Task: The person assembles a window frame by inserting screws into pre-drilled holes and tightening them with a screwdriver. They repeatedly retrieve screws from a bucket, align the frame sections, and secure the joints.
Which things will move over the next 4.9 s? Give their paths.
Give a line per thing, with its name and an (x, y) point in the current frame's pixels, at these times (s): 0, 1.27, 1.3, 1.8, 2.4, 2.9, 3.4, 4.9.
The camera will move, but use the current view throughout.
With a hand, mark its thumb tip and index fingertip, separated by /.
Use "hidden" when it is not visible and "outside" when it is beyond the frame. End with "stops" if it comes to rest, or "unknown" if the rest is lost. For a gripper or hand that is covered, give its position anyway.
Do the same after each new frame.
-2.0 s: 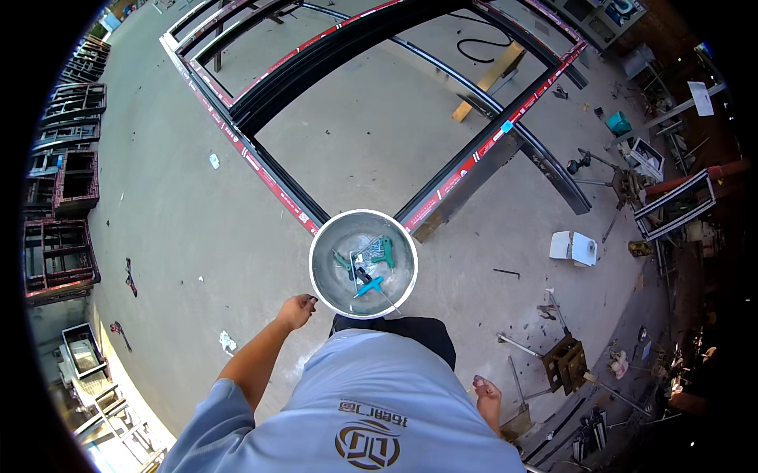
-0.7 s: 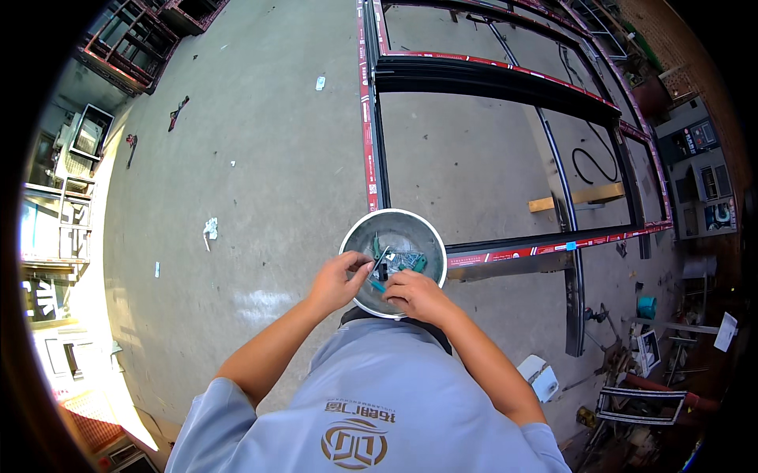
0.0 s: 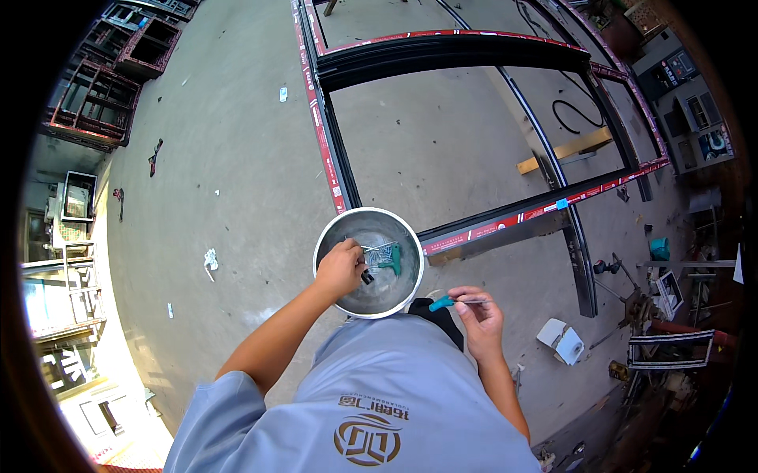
teal T-handle hex key: (445, 303) (461, 307) (464, 305) (496, 290) (493, 290) (476, 312) (490, 275) (527, 214)
small silver metal connector block: hidden hidden hidden (418, 309) (427, 310) (435, 311) hidden (538, 273)
left hand: (364, 263)/(360, 258) (410, 279)/(411, 288) (411, 278)/(413, 287) (430, 290)/(439, 293) (424, 319)/(439, 276) (431, 320)/(452, 286) (461, 330)/(471, 308) (547, 261)/(539, 258)
right hand: (457, 305)/(459, 301) (448, 321)/(447, 295) (452, 323)/(451, 292) (463, 293)/(461, 287) (458, 302)/(452, 297) (455, 315)/(455, 309) (480, 308)/(469, 304) (545, 224)/(533, 227)

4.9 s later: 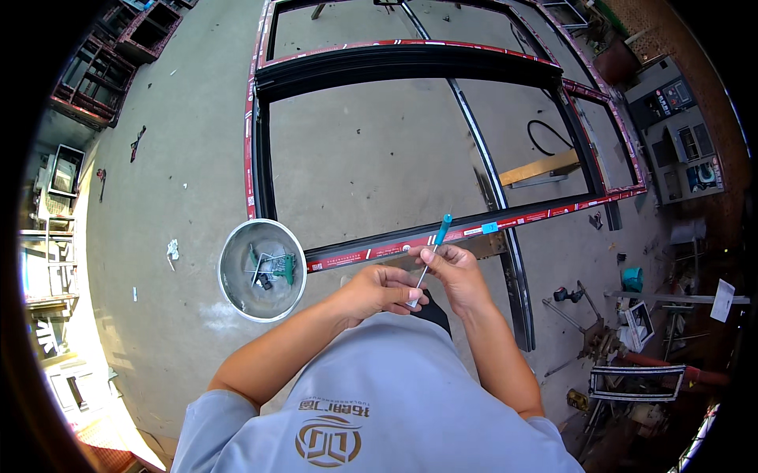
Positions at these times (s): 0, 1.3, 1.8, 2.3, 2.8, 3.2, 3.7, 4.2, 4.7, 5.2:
teal T-handle hex key: (441, 235) (401, 184) (390, 197) (384, 206) (386, 216) (390, 219) (384, 222) (385, 221) (385, 220) (380, 222)
left hand: (420, 291)/(421, 286) (402, 226)/(402, 224) (385, 238)/(384, 236) (382, 243)/(386, 239) (379, 246)/(383, 242) (379, 247)/(383, 242) (370, 249)/(380, 243) (398, 261)/(382, 240) stops
right hand: (426, 250)/(416, 251) (398, 198)/(400, 199) (384, 213)/(380, 189) (388, 205)/(379, 200) (397, 219)/(376, 214) (395, 230)/(375, 220) (403, 231)/(375, 226) (386, 230)/(369, 218) (382, 221)/(383, 213) (385, 233)/(366, 215)

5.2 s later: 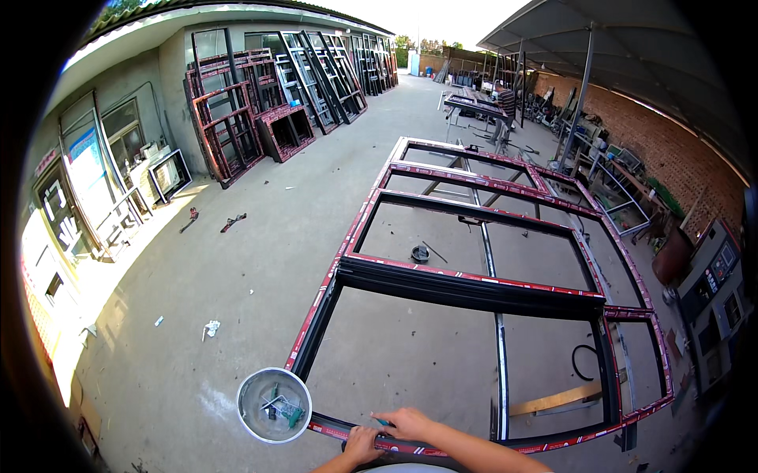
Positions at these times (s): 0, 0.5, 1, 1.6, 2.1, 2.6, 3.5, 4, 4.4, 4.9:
right hand: (383, 432)/(375, 413) (387, 428)/(393, 412) (383, 437)/(383, 429) (383, 426)/(382, 415) (384, 429)/(386, 419) (385, 426)/(383, 413) (387, 429)/(378, 416) (388, 427)/(380, 414) (382, 431)/(377, 420) (384, 423)/(371, 415)

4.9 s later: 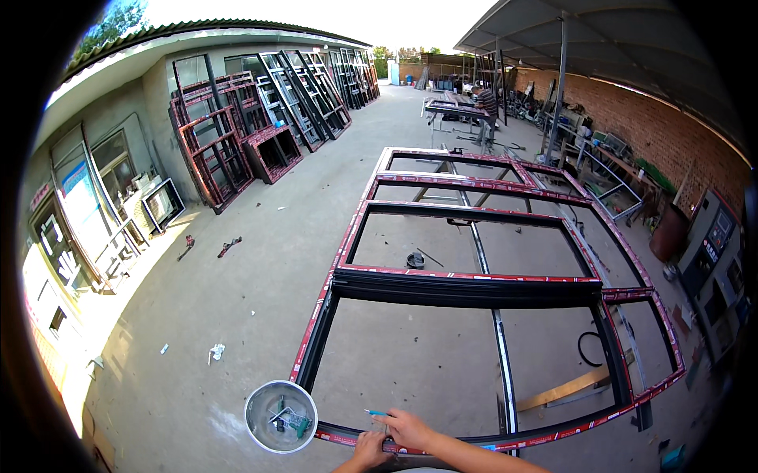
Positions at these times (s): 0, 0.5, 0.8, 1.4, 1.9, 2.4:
teal T-handle hex key: (379, 414) (470, 429) (509, 461) outside outside outside
left hand: (395, 454)/(390, 438) (421, 456)/(424, 440) (440, 458)/(450, 443) (503, 451)/(512, 436) (587, 429)/(594, 409) (522, 450)/(543, 431)
right hand: (389, 426)/(375, 418) (471, 434)/(472, 422) (505, 463)/(513, 455) outside outside outside

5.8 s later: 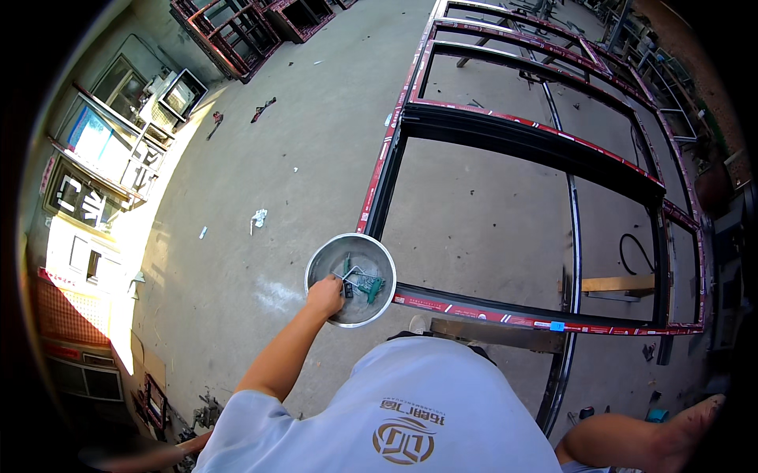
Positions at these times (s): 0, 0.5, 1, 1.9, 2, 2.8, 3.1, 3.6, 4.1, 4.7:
teal T-handle hex key: hidden hidden hidden (547, 306) (538, 302) (531, 319) (528, 321) (523, 319) (528, 317) (509, 293)
small silver metal connector block: hidden hidden hidden hidden hidden hidden hidden (456, 309) (457, 316) (463, 324)
left hand: (340, 297)/(338, 292) (335, 295)/(338, 290) (336, 295)/(338, 287) (385, 271)/(389, 268) (392, 272)/(397, 269) (454, 301)/(461, 297) (452, 302)/(459, 299) (450, 303)/(457, 301) (456, 308)/(460, 305) (465, 327)/(469, 322)

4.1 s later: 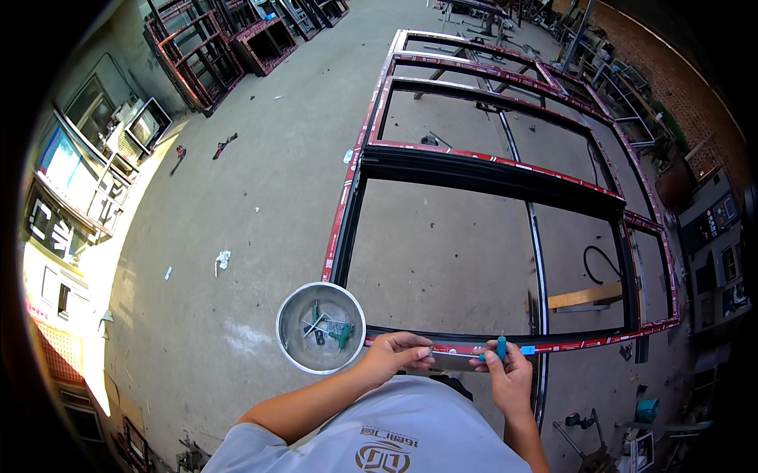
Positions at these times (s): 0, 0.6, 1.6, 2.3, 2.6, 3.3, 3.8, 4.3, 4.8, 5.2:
teal T-handle hex key: (497, 351) (477, 332) (491, 321) (476, 324) (483, 311) (488, 318) (494, 328) (501, 308) (497, 304) (470, 300)
small silver metal connector block: (429, 356) (435, 362) (445, 358) (429, 361) (436, 357) (436, 357) (454, 360) (462, 356) (461, 350) hidden
left hand: (427, 349)/(430, 345) (438, 365)/(440, 359) (451, 356)/(454, 357) (437, 358)/(439, 359) (445, 350)/(447, 350) (445, 352)/(446, 352) (458, 360)/(457, 358) (468, 349)/(468, 349) (467, 343)/(468, 342) (442, 332)/(440, 330)
right hand: (489, 353)/(485, 344) (482, 341)/(481, 321) (513, 325)/(501, 319) (485, 322)/(481, 315) (493, 308)/(487, 303) (500, 318)/(494, 308) (502, 311)/(505, 309) (515, 312)/(506, 308) (505, 288)/(500, 304) (468, 304)/(463, 291)

